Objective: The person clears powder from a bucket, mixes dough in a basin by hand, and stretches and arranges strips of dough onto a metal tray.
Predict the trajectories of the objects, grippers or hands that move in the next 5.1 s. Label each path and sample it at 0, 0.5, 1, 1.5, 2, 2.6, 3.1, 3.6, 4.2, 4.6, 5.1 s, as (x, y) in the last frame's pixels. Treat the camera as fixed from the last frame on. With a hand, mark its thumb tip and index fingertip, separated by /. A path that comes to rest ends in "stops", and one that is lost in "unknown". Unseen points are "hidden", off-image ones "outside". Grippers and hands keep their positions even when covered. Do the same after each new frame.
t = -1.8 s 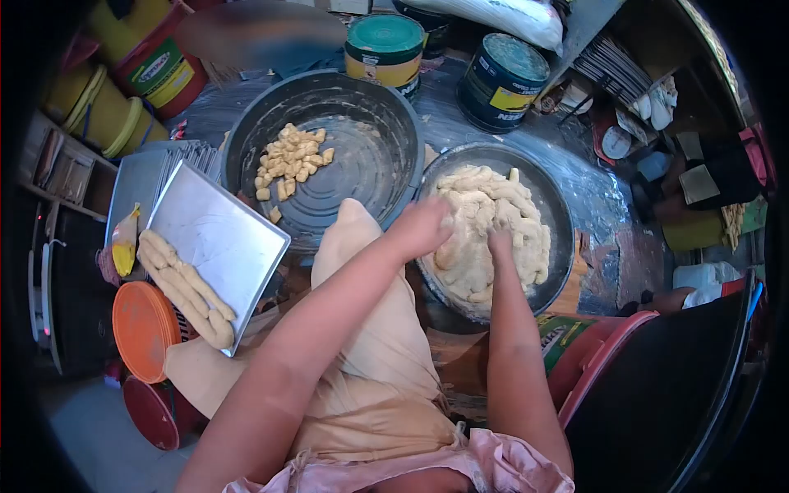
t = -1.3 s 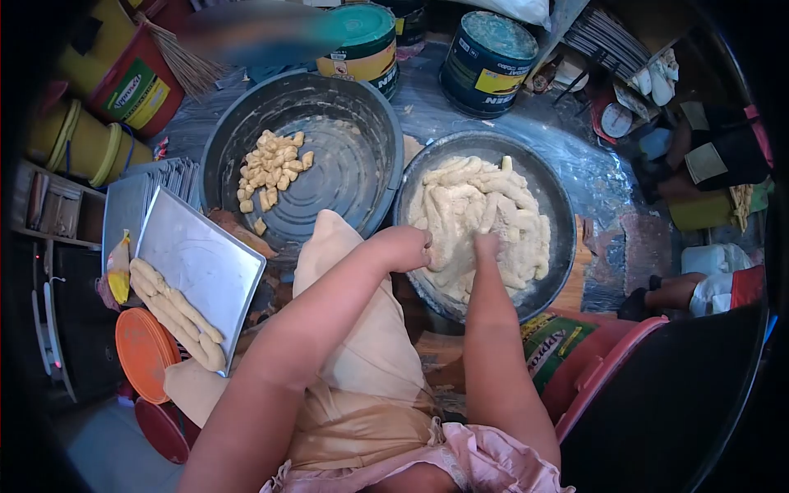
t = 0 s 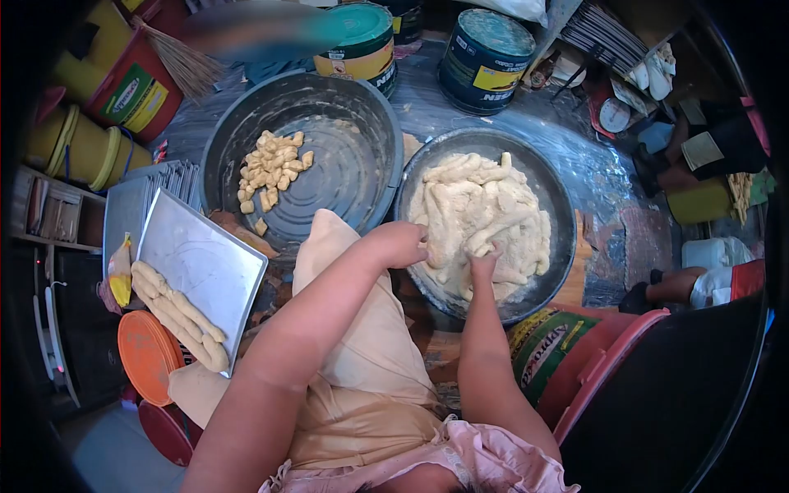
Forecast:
long dough strip: (496, 230) (495, 251) (492, 210) (490, 184) (303, 141) (168, 301) (187, 287) (195, 297) (183, 294) (179, 297) (186, 301)
left hand: (427, 256)/(421, 241) (451, 244)/(438, 233) (489, 185)/(498, 195) (514, 41)/(532, 98) (164, 31)/(174, 43) (116, 238)/(118, 247) (140, 252)/(133, 247) (188, 290)/(181, 273) (180, 306)/(172, 311) (172, 301)/(167, 304) (190, 311)/(180, 298)
right hand: (469, 248)/(490, 240) (539, 222)/(530, 212) (506, 202)/(506, 179) (442, 223)/(461, 205) (475, 226)/(469, 199) (183, 357)/(174, 330) (230, 342)/(215, 313) (229, 341)/(213, 310) (231, 342)/(209, 310) (230, 346)/(208, 312) (222, 345)/(212, 309)

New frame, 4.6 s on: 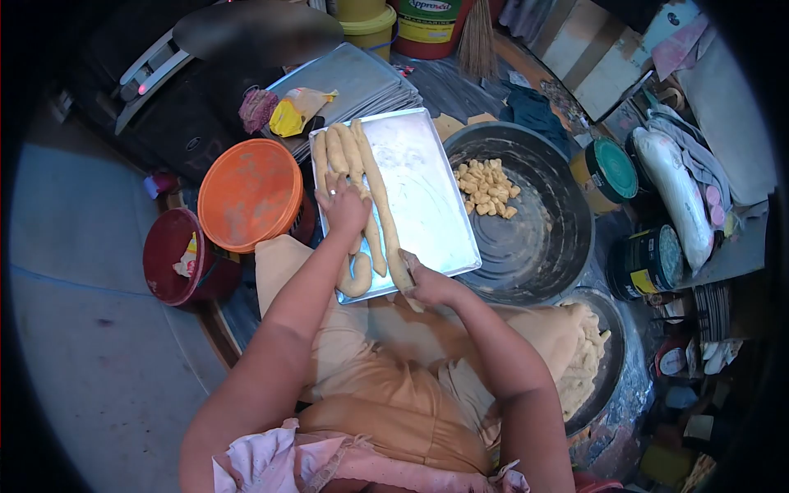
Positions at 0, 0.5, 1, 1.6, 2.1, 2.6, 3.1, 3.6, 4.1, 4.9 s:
shorter dough strip: hidden hidden hidden hidden hidden hidden hidden hidden (560, 373) (597, 387)
left hand: (367, 200)/(354, 194) (377, 225)/(377, 206) (382, 295)/(393, 279) (377, 290)/(385, 277) (356, 249)/(349, 234) (346, 230)/(324, 217) (338, 215)/(317, 203) (557, 258)/(545, 209) (562, 374)/(560, 356) (597, 388)/(620, 376)
right hand: (405, 295)/(405, 250) (402, 289)/(408, 250) (407, 285)/(404, 260) (401, 269)/(405, 248) (398, 262)/(400, 231) (380, 239)/(397, 209) (366, 231)/(389, 203) (549, 215)/(576, 191) (549, 372)/(556, 385) (615, 373)/(611, 361)

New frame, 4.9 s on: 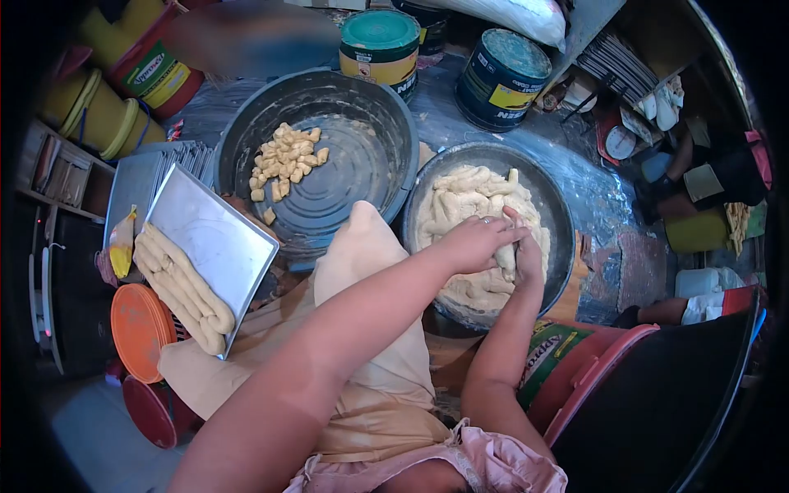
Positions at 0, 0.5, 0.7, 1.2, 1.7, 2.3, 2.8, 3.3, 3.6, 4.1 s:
shorter dough strip: (505, 254) (502, 200) (502, 220) (493, 211) (491, 223) (319, 157) (162, 228) (180, 239) stops
left hand: (498, 259)/(519, 224) (491, 177)/(498, 178) (509, 187)/(516, 199) (504, 197)/(494, 185) (515, 203)/(506, 194) (240, 130)/(235, 120) (132, 207)/(130, 205) (152, 222)/(153, 213) (170, 214)/(160, 203) (259, 138)/(244, 105)
right hand: (520, 220)/(507, 209) (484, 210)/(519, 191) (534, 176)/(536, 167) (508, 189)/(507, 176) (458, 252)/(463, 235) (388, 185)/(381, 166) (175, 255)/(172, 237) (198, 273)/(193, 260) (199, 282)/(184, 266) (427, 184)/(436, 161)

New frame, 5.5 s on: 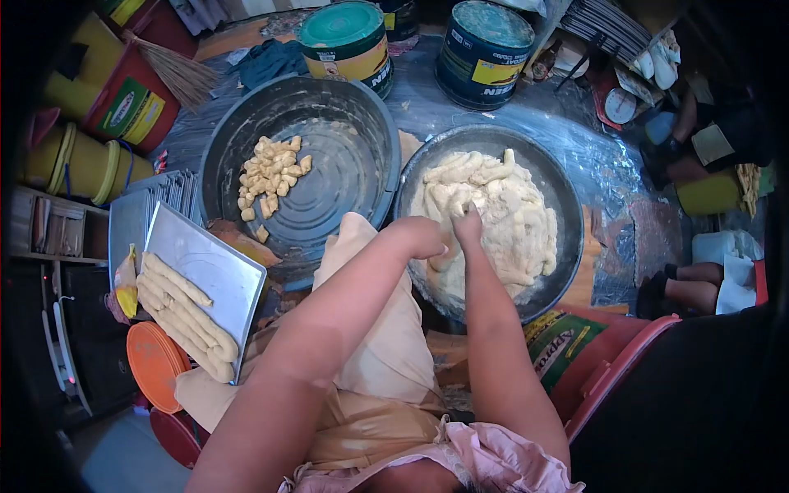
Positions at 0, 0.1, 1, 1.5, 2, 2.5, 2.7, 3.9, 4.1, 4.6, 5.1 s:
floured dough strip: hidden hidden (437, 241) (475, 261) (536, 236) hidden hidden hidden hidden hidden hidden
thick curved dough strip: hidden hidden (482, 209) (482, 209) (482, 209) (499, 233) (494, 220) (486, 205) (484, 204) (484, 215) (498, 220)
left hand: (445, 255)/(435, 234) (443, 256)/(433, 235) (434, 250)/(421, 232) (434, 258)/(425, 237) (433, 259)/(424, 236) (429, 256)/(421, 235) (426, 254)/(418, 233) (421, 252)/(410, 234) (422, 252)/(412, 231) (426, 256)/(418, 234) (425, 258)/(418, 235)
right hand: (452, 213)/(467, 205) (468, 207)/(472, 198) (429, 219)/(431, 207) (508, 251)/(508, 225) (521, 237)/(537, 214) (452, 208)/(461, 199) (489, 179)/(490, 169) (427, 208)/(435, 201) (429, 209)/(432, 208) (499, 238)/(489, 219) (424, 254)/(439, 233)

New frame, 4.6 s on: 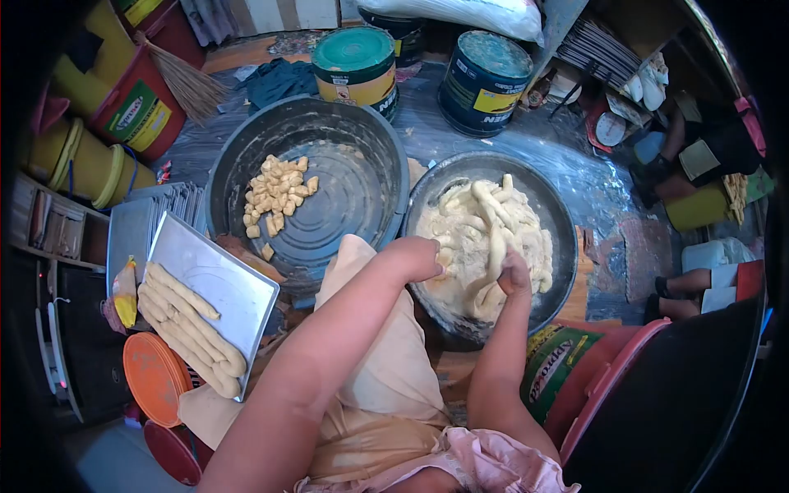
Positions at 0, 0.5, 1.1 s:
right hand: (503, 257)/(494, 240) (429, 274)/(443, 254) (440, 292)/(439, 272)

